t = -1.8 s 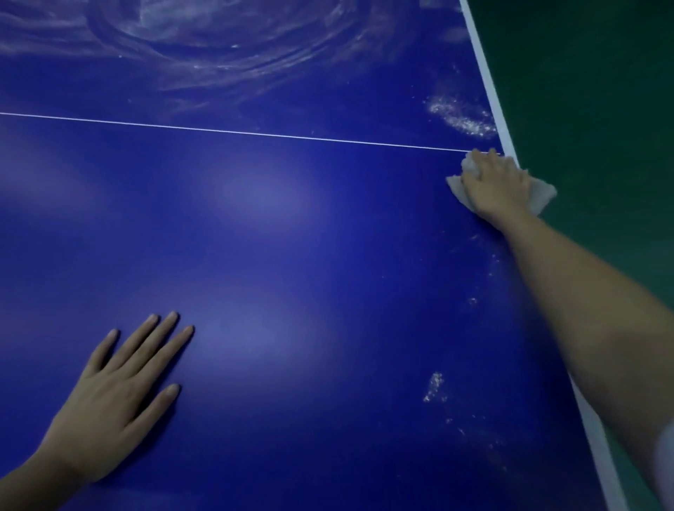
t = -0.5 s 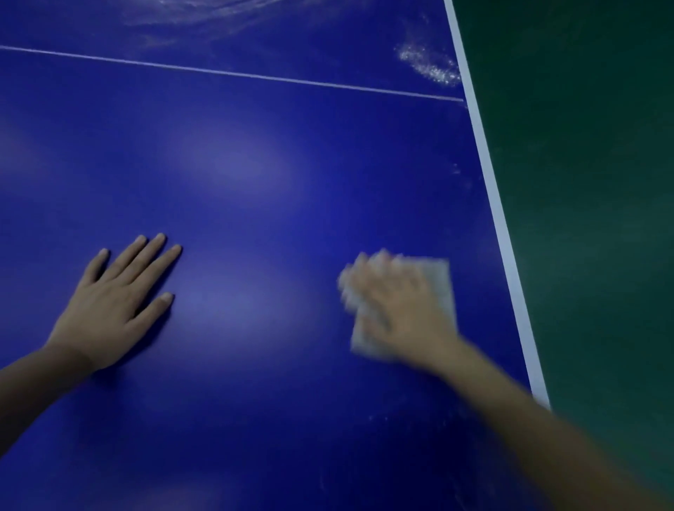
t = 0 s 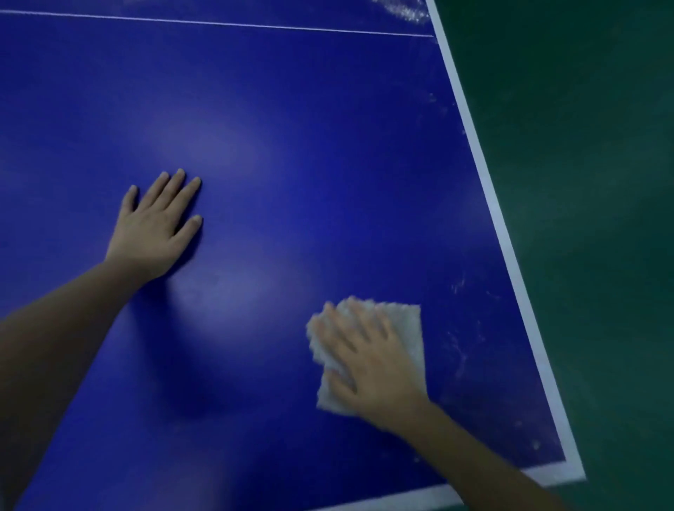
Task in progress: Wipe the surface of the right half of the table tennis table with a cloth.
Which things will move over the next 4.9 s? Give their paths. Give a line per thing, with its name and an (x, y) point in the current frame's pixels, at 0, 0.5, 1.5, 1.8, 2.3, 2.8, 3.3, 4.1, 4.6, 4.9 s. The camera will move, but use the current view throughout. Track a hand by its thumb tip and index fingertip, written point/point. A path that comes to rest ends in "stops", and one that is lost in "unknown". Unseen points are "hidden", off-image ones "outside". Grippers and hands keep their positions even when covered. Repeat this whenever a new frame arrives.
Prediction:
light grey cloth: (369, 356) (278, 385) (386, 455) (542, 436) (453, 298) (354, 358) (497, 266) (492, 260) (460, 251) (449, 147)
left hand: (197, 217)/(193, 179) (198, 213)/(194, 177) (198, 213)/(194, 179) (197, 214)/(191, 175) (299, 197)/(285, 166) (299, 200)/(288, 169) (301, 200)/(288, 169) (301, 201)/(289, 171) (323, 194)/(288, 185) (329, 194)/(292, 185)
right hand: (328, 364)/(319, 316) (233, 402)/(228, 351) (349, 440)/(356, 384) (511, 396)/(535, 364) (419, 292)/(413, 254) (324, 380)/(302, 336) (461, 263)/(453, 230) (459, 266)/(438, 234) (446, 273)/(414, 251) (429, 160)/(404, 139)

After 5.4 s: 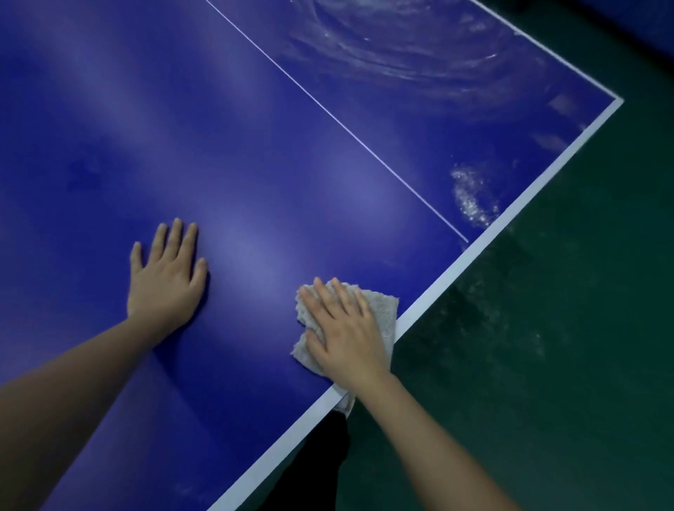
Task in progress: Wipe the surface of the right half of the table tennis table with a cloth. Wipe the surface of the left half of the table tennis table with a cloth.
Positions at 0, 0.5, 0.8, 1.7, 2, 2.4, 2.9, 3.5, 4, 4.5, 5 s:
light grey cloth: (347, 331) (429, 247) (355, 307) (538, 263) (570, 273) (566, 252) (562, 203) (483, 208) (464, 190) (395, 112) (299, 54)
left hand: (200, 256)/(189, 225) (204, 255)/(187, 227) (204, 252)/(181, 223) (521, 269)/(502, 273) (579, 230)/(547, 227) (568, 246)/(589, 248) (490, 232)/(503, 208) (371, 168)/(354, 153) (330, 130)/(310, 115) (330, 129)/(310, 113) (334, 122)/(307, 111)
right hand: (310, 327)/(308, 291) (398, 245)/(394, 216) (332, 325)/(303, 298) (526, 244)/(516, 234) (540, 261)/(524, 256) (559, 247)/(547, 228) (556, 198)/(558, 171) (461, 209)/(438, 190) (440, 196)/(420, 178) (375, 119)/(361, 98) (285, 55)/(269, 43)

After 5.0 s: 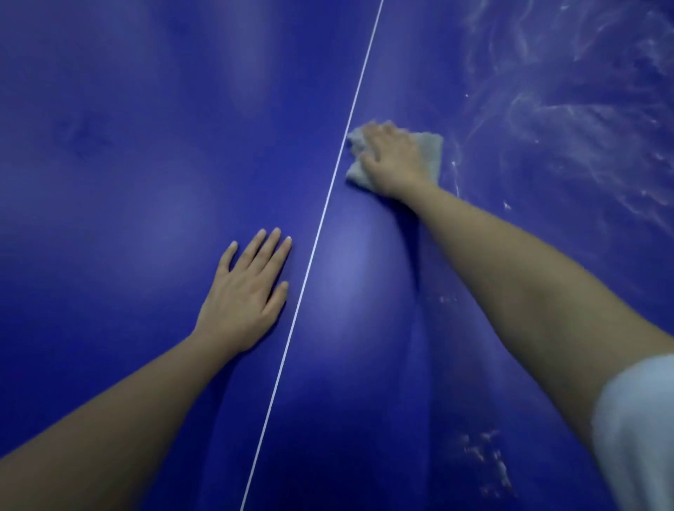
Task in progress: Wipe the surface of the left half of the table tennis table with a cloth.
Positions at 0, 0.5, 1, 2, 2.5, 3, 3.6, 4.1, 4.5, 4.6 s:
light grey cloth: (395, 161) (373, 152) (450, 267) outside (449, 277) outside outside (518, 274) outside outside
left hand: (283, 279)/(283, 236) (281, 278)/(283, 240) (280, 278)/(281, 240) (281, 274)/(282, 235) (282, 276)/(284, 235) (281, 278)/(282, 236) (283, 277)/(284, 235) (351, 266)/(349, 224) (392, 274)/(385, 233) (390, 274)/(385, 233)
right hand: (367, 152)/(370, 128) (337, 144)/(339, 123) (413, 273)/(396, 243) outside/(368, 500) (412, 259)/(421, 226) outside outside/(354, 464) (481, 257)/(490, 224) outside outside/(438, 499)

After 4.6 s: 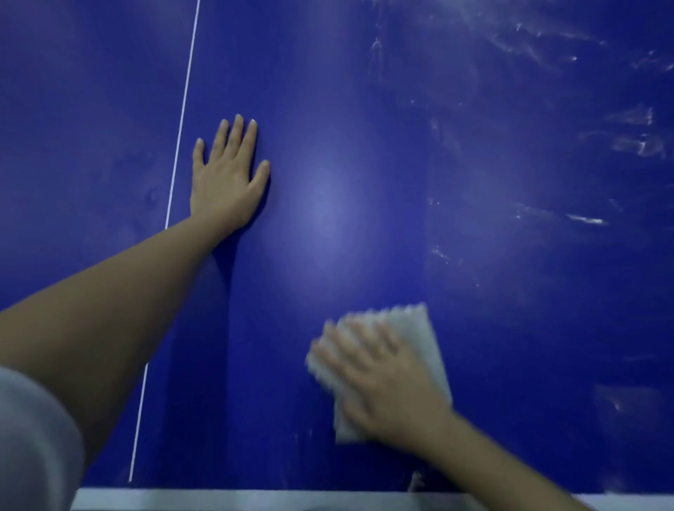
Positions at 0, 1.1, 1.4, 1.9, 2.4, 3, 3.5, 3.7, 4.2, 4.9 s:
light grey cloth: (381, 372) (409, 450) (390, 366) (404, 328) (417, 168) (450, 39) (505, 13) (585, 48) (477, 195) (398, 372)
right hand: (347, 392)/(328, 343) (368, 431)/(378, 381) (351, 370)/(340, 326) (377, 356)/(342, 323) (382, 182)/(357, 157) (419, 20)/outside outside (551, 26)/(559, 5) (436, 201)/(417, 168) (390, 370)/(401, 379)

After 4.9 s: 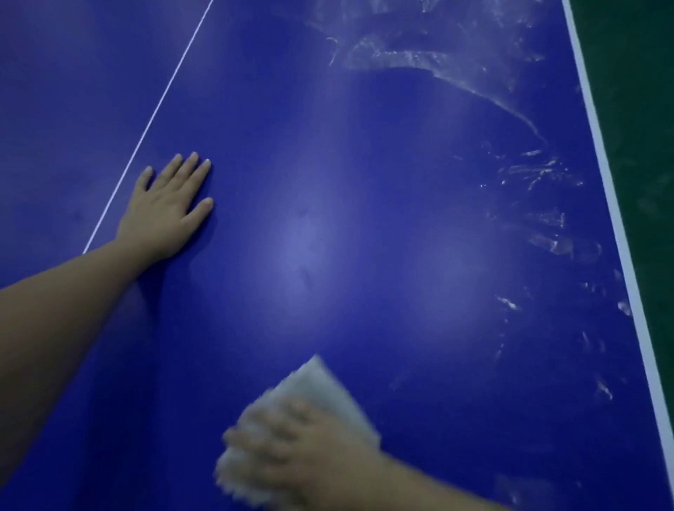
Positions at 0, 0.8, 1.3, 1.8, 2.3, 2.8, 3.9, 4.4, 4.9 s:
light grey cloth: (298, 437) outside outside outside outside outside (619, 360) outside (387, 446)
left hand: (206, 197)/(204, 159) (262, 313)/(269, 276) (300, 348)/(305, 306) (407, 344)/(395, 298) (401, 336)/(394, 296) (398, 336)/(393, 296) (405, 401)/(377, 372) outside outside
right hand: (291, 434)/(299, 446) outside/(250, 475) (277, 496)/(290, 436) (573, 510)/(596, 471) outside/(637, 474) outside (601, 390)/(552, 365) outside outside

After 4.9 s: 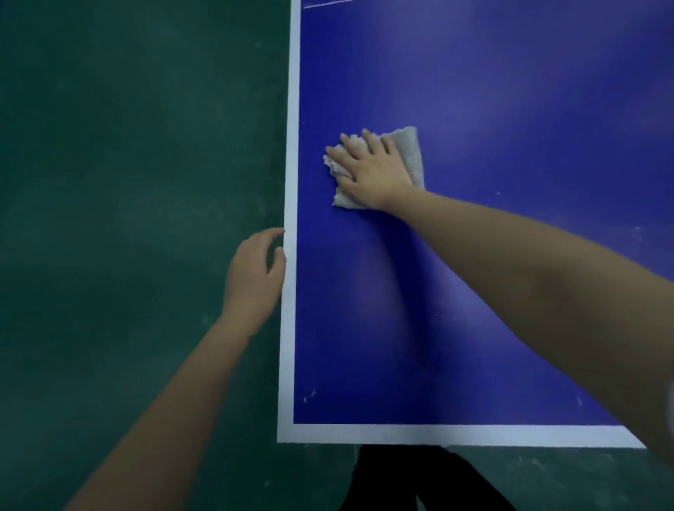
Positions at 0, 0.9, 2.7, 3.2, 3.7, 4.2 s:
light grey cloth: (375, 169) (346, 282) outside outside outside (438, 385)
left hand: (275, 247)/(280, 228) (263, 297)/(285, 280) outside unknown
right hand: (339, 170)/(333, 145) (311, 303)/(293, 273) outside outside outside (403, 403)/(380, 360)

